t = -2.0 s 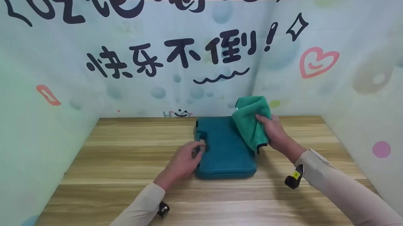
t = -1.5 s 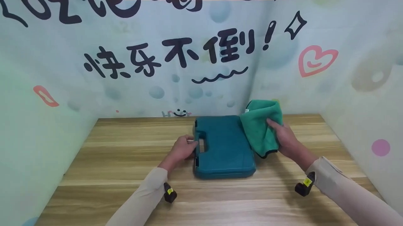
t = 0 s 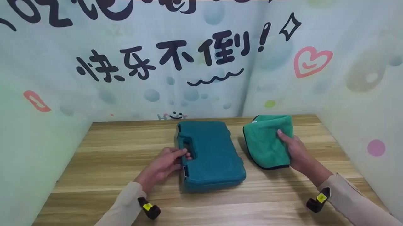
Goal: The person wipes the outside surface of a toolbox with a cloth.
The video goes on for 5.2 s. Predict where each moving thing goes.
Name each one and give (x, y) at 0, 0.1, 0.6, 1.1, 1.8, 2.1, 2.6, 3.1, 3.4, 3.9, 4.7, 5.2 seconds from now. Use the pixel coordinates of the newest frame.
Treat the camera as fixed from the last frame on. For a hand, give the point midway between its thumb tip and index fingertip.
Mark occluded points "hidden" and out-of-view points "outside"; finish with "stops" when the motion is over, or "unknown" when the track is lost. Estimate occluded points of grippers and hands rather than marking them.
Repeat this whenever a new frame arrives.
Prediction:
teal plastic toolbox: (211, 154) (208, 152) (191, 151) (209, 153) (220, 159) stops
green cloth with black trim: (268, 141) (268, 141) (269, 142) (267, 140) (276, 137) (275, 138) (271, 138) (256, 131) (247, 129) (248, 141) (249, 164) (254, 170)
left hand: (186, 146) (183, 140) (187, 122) (218, 123) (244, 139) (249, 146) (249, 148) (222, 176) stops
right hand: (274, 127) (274, 127) (275, 127) (273, 125) (283, 120) (282, 121) (276, 123) (258, 121) (243, 121) (242, 134) (246, 158) (251, 164)

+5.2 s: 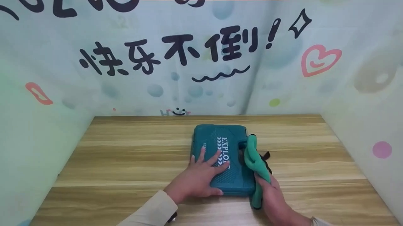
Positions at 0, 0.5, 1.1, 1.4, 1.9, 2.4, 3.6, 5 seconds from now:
teal plastic toolbox: (224, 159) (224, 159) (223, 153) (223, 150) stops
green cloth with black trim: (258, 168) (257, 148) (253, 130) (253, 126) (256, 135) (256, 148) (241, 122) (220, 128)
right hand: (255, 163) (256, 144) (251, 126) (251, 122) (251, 131) (253, 144) (235, 115) (213, 127)

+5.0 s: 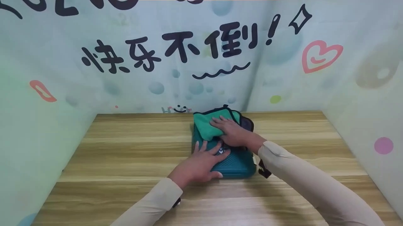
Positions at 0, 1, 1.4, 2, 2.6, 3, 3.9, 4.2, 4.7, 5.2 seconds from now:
green cloth with black trim: (220, 125) (202, 126) (201, 134) (212, 125) (226, 117) (225, 118) (217, 138) (213, 147) (214, 161) (230, 162)
left hand: (225, 159) (224, 160) (223, 160) (223, 159) (217, 157) (205, 149) (203, 150) (207, 152) (203, 146) (204, 149)
right hand: (214, 124) (196, 126) (196, 137) (209, 126) (223, 113) (222, 115) (213, 139) (208, 151) (216, 164) (236, 164)

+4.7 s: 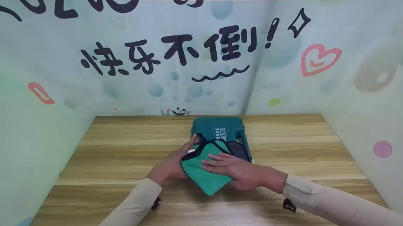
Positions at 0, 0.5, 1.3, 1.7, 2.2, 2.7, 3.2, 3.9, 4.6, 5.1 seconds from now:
green cloth with black trim: (213, 164) (229, 166) (230, 130) (230, 122) (238, 118) (244, 122) (250, 135) (244, 149) (266, 152) (296, 126)
right hand: (215, 168) (235, 167) (232, 130) (229, 119) (234, 113) (241, 117) (246, 133) (244, 144) (267, 142) (299, 120)

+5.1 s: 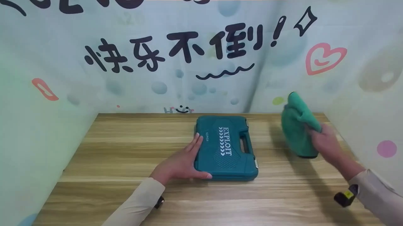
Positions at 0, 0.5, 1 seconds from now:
green cloth with black trim: (300, 126) (317, 119) (313, 133)
right hand: (303, 119) (321, 119) (314, 135)

